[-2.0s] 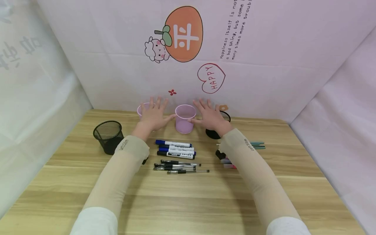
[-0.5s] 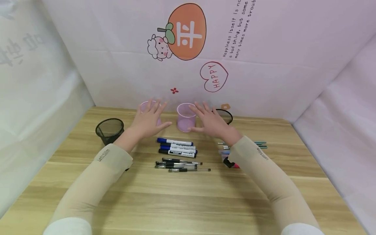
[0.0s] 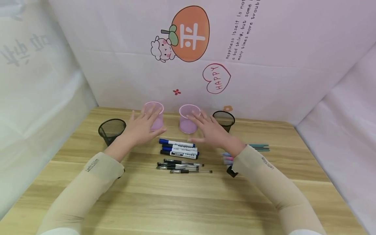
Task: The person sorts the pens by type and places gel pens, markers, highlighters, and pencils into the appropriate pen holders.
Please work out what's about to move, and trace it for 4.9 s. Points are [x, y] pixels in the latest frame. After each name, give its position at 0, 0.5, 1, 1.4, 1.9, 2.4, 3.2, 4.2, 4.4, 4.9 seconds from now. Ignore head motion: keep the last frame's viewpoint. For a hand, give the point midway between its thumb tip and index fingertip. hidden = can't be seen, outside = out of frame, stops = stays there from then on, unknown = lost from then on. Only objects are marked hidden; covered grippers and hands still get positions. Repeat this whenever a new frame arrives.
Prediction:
black gel pen: [191, 172] [191, 172] [191, 172] [191, 172] [191, 172] [191, 172] [190, 172] [191, 173] [191, 170] [187, 158]
left hand: [167, 119] [151, 119] [134, 119] [123, 122] [119, 125] [118, 125] stops

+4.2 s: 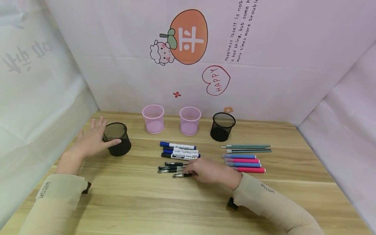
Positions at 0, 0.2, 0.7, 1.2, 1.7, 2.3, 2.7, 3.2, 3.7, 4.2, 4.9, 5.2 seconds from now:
black gel pen: [192, 175] [191, 172] [187, 161] [174, 145] [162, 134] [144, 124] [138, 116] [131, 116] [129, 123] [122, 133] stops
right hand: [192, 174] [192, 172] [186, 159] [176, 144] [164, 132] [147, 121] [141, 115] [135, 116] [133, 122] [138, 123] [144, 123] [147, 127]

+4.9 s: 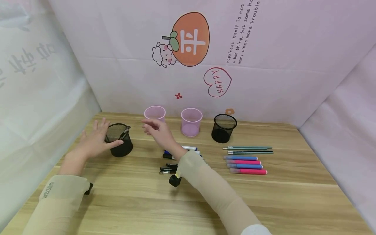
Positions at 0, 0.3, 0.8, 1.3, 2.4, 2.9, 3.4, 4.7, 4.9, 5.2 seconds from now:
black gel pen: [183, 165] [183, 165] [183, 165] [183, 165] [183, 165] [186, 165] [188, 165] [191, 158] [190, 151] [184, 143]
right hand: [146, 124] [149, 128] [159, 137] [172, 147] [184, 164] [184, 164] [186, 163] [190, 157] [189, 151] [184, 142]

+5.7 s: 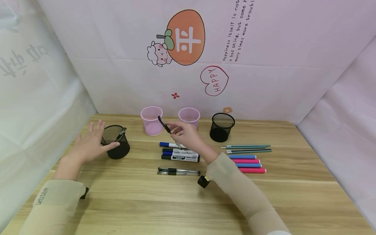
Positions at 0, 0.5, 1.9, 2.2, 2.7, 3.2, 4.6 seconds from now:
black gel pen: [170, 132] [156, 125] [130, 125] [127, 128] [120, 136] stops
right hand: [172, 130] [160, 123] [133, 123] [130, 125] [133, 125] [138, 124] [161, 146]

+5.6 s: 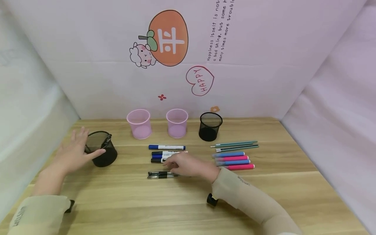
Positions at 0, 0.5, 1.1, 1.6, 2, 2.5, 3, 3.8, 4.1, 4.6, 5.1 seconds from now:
black gel pen: [167, 173] [167, 173] [165, 172] [165, 171] [166, 165] [164, 155] [153, 143] [130, 128] [122, 125] [112, 119] [105, 128]
right hand: [170, 169] [171, 170] [171, 170] [169, 171] [169, 164] [167, 155] [156, 142] [134, 127] [128, 125] [116, 120] [108, 126]

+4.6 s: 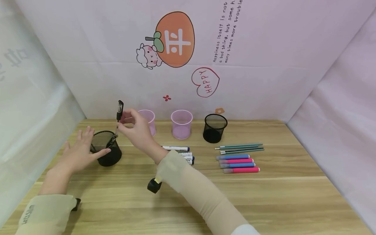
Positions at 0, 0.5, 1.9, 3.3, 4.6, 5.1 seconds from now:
black gel pen: [119, 119] [111, 128] [111, 138] stops
right hand: [122, 120] [114, 126] [124, 130] [150, 159] [173, 177] [175, 176]

